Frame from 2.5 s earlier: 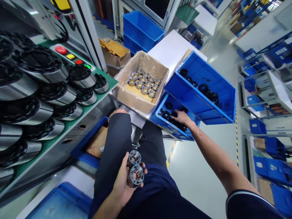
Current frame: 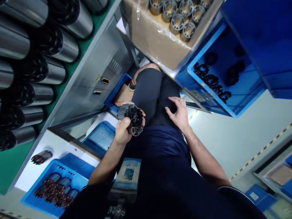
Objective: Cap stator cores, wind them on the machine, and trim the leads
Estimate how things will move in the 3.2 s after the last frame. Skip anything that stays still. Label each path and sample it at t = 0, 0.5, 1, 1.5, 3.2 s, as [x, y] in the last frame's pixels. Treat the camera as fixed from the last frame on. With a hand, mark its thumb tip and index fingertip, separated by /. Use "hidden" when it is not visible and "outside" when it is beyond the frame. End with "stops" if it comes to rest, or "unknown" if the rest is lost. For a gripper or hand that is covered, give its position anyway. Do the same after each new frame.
steel stator core: [127, 114] [121, 117] [128, 118] [136, 119] [123, 116]
steel stator core: [136, 129] [133, 135] [134, 138] [136, 143] [132, 136]
black plastic end cap: [135, 114] [132, 119] [140, 118] [148, 120] [131, 115]
right hand: [166, 108]/[166, 99] [153, 102]/[153, 95] [139, 138]/[142, 105] [147, 136]/[148, 116] outside

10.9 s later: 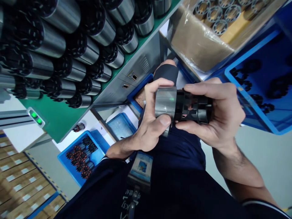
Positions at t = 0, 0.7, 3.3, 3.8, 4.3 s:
steel stator core: [166, 102] [160, 91] hidden hidden [183, 102]
steel stator core: [165, 128] [166, 118] hidden hidden [181, 118]
black plastic end cap: [182, 105] [173, 91] hidden hidden hidden
black plastic end cap: [203, 109] hidden [182, 119] hidden hidden
left hand: [170, 112]/[171, 84] [155, 82]/[175, 79] unknown

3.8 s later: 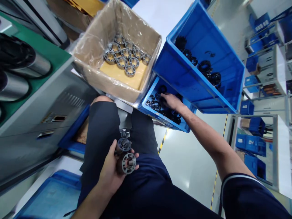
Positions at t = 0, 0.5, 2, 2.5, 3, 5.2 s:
steel stator core: hidden [122, 143] [63, 203] [79, 188] [90, 176] [48, 192]
steel stator core: hidden [125, 162] outside [88, 217] [95, 207] [99, 187]
black plastic end cap: hidden hidden outside [57, 201] [73, 186] hidden
black plastic end cap: hidden [173, 108] [86, 191] [90, 187] [98, 175] [63, 180]
black plastic end cap: hidden hidden [122, 218] [124, 208] [123, 192] [101, 191]
right hand: [158, 103]/[160, 98] [169, 106]/[168, 103] [96, 218]/[64, 215] [101, 206]/[75, 203] [102, 198]/[84, 177] outside/[89, 199]

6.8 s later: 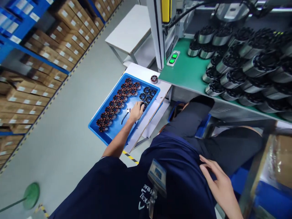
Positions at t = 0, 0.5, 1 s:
left hand: [146, 107]/[144, 103] [130, 112]/[125, 110] [132, 112]/[129, 113]
right hand: [201, 165]/[198, 158] [208, 149]/[202, 141] [201, 122]/[190, 118]

